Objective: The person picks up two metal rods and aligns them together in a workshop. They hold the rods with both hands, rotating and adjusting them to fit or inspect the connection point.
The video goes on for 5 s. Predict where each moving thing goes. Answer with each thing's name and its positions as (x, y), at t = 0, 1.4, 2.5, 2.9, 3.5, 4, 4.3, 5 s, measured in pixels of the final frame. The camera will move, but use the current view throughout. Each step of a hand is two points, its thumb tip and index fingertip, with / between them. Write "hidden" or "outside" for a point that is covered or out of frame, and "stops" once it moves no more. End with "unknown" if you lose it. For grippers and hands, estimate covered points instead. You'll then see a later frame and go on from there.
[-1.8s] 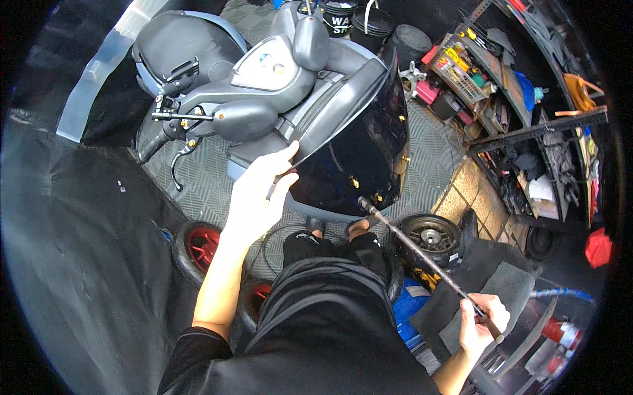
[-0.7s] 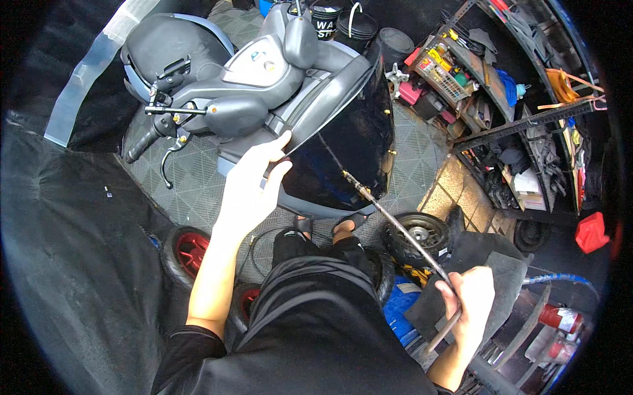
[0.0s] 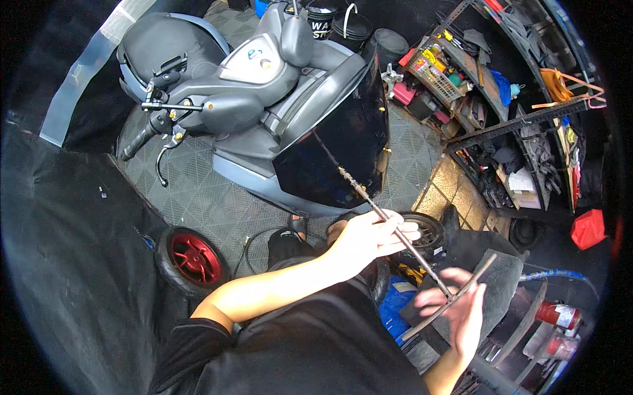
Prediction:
left hand: (395, 218)/(404, 221) (394, 212)/(404, 219) (385, 196)/(397, 209) (384, 193)/(396, 207) (383, 195)/(393, 208) (380, 192)/(391, 208) (378, 194)/(389, 209) (379, 189)/(388, 207)
right hand: (484, 279)/(448, 274) (498, 299)/(484, 309) (474, 284)/(491, 275) (457, 296)/(451, 309) (445, 291)/(470, 267) (450, 298)/(458, 279) (466, 292)/(449, 312) (483, 294)/(471, 298)

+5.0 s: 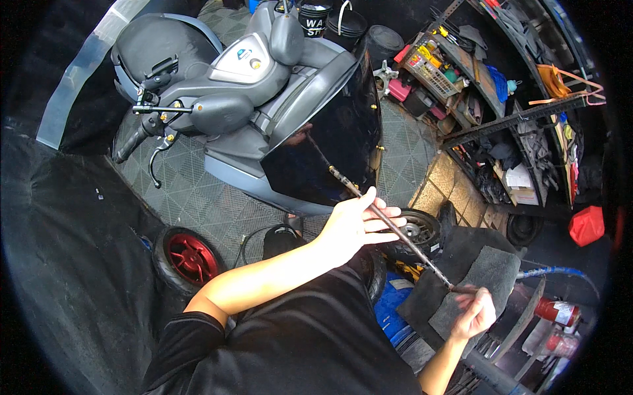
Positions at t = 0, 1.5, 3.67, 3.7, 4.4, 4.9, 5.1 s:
long metal T-handle socket wrench: (399, 232) (388, 239) (389, 239) (389, 239) (390, 240) (383, 242) (389, 238)
left hand: (370, 188)/(380, 206) (368, 190)/(374, 209) (383, 192)/(371, 207) (383, 191)/(370, 206) (370, 208)/(378, 205) (375, 190)/(365, 211) (373, 192)/(378, 200)
right hand: (478, 293)/(466, 297) (426, 288)/(446, 283) (445, 301)/(457, 285) (452, 301)/(460, 285) (457, 289)/(429, 323) (427, 292)/(442, 278) (431, 286)/(442, 271)

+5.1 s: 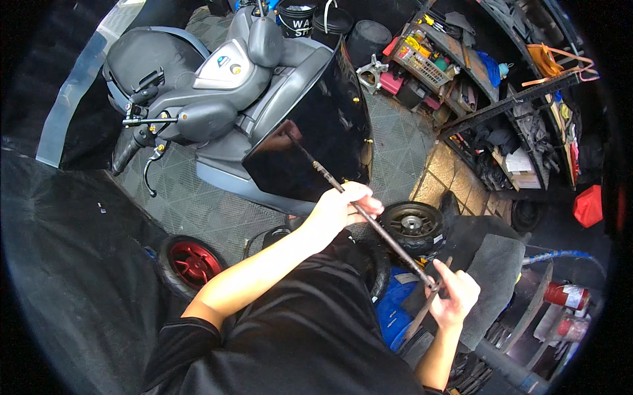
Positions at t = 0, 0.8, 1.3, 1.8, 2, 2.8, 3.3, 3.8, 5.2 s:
long metal T-handle socket wrench: (381, 231) (379, 234) (382, 230) (383, 230) (382, 233) (440, 174) (436, 156) stops
left hand: (360, 186)/(367, 193) (356, 203)/(365, 201) (359, 199)/(367, 199) (360, 197)/(366, 198) (365, 205)/(373, 207) (415, 160)/(419, 157) (406, 147)/(407, 145) (405, 149)/(406, 145) (409, 148)/(412, 149)
right hand: (429, 278)/(439, 262) (423, 286)/(448, 252) (449, 276)/(424, 260) (460, 268)/(420, 259) (434, 280)/(422, 260) (476, 193)/(481, 185) (476, 170)/(476, 162) (476, 167)/(475, 158) (476, 164)/(475, 160)

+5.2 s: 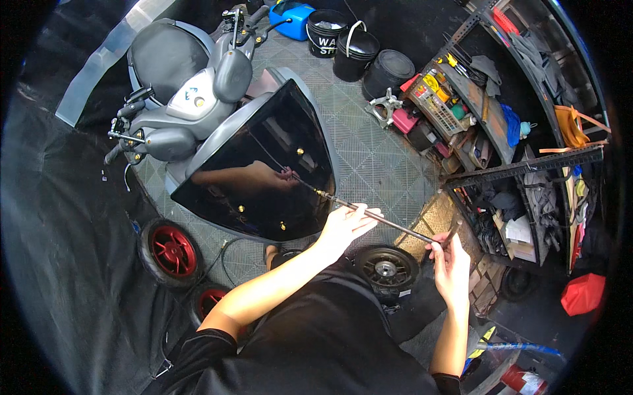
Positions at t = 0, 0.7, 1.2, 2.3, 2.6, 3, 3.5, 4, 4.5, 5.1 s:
left hand: (363, 208)/(369, 208) (358, 201)/(362, 208) (368, 208)/(375, 210) (372, 201)/(374, 212) (374, 199)/(375, 213) (377, 214)/(384, 213) (377, 193)/(367, 216) (376, 220)/(385, 210) (386, 196)/(380, 209) (385, 212)/(392, 203)
right hand: (436, 244)/(436, 239) (445, 250)/(449, 226) (447, 245)/(439, 258) (451, 258)/(449, 254) (434, 252)/(440, 248) (453, 241)/(447, 259) (440, 250)/(453, 223) (450, 240)/(443, 242) (444, 253)/(442, 230) (445, 230)/(441, 245)

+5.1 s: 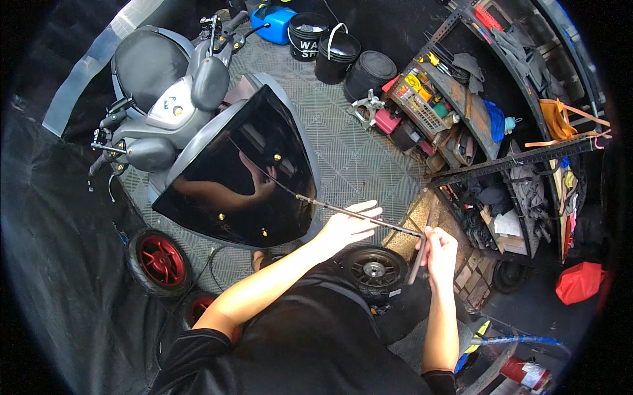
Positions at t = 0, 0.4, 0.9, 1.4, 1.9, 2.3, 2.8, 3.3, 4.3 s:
long metal T-handle socket wrench: (368, 218) (369, 214) (366, 223) (365, 222) (366, 221) (367, 220) (366, 222) (365, 220) (370, 293)
left hand: (365, 214)/(373, 205) (363, 208)/(370, 212) (360, 202)/(359, 219) (362, 217)/(368, 215) (363, 216)/(368, 217) (362, 216)/(367, 218) (361, 216)/(366, 220) (363, 215)/(367, 220) (360, 276)/(371, 290)
right hand: (428, 228)/(425, 244) (442, 242)/(441, 245) (418, 243)/(421, 228) (419, 232)/(411, 221) (424, 240)/(434, 214) (418, 244)/(426, 232) (416, 240)/(422, 241) (421, 234)/(420, 246) (405, 333)/(417, 335)

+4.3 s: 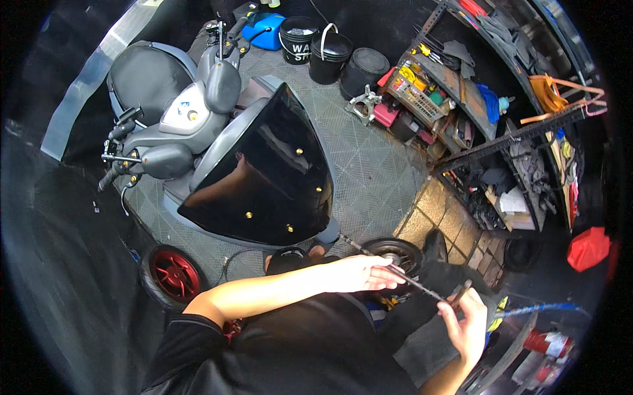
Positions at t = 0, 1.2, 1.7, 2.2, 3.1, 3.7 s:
long metal T-handle socket wrench: (401, 275) (328, 293) (335, 288) (337, 287) (342, 285) (336, 286)
left hand: (388, 260)/(399, 273) (328, 276)/(333, 289) (333, 278)/(339, 285) (342, 258)/(318, 279) (341, 275)/(354, 276) (335, 257)/(348, 270)
right hand: (439, 307)/(450, 307) (348, 344)/(353, 336) (402, 344)/(379, 351) (374, 339)/(398, 322) (398, 339)/(387, 344) (383, 334)/(372, 338)

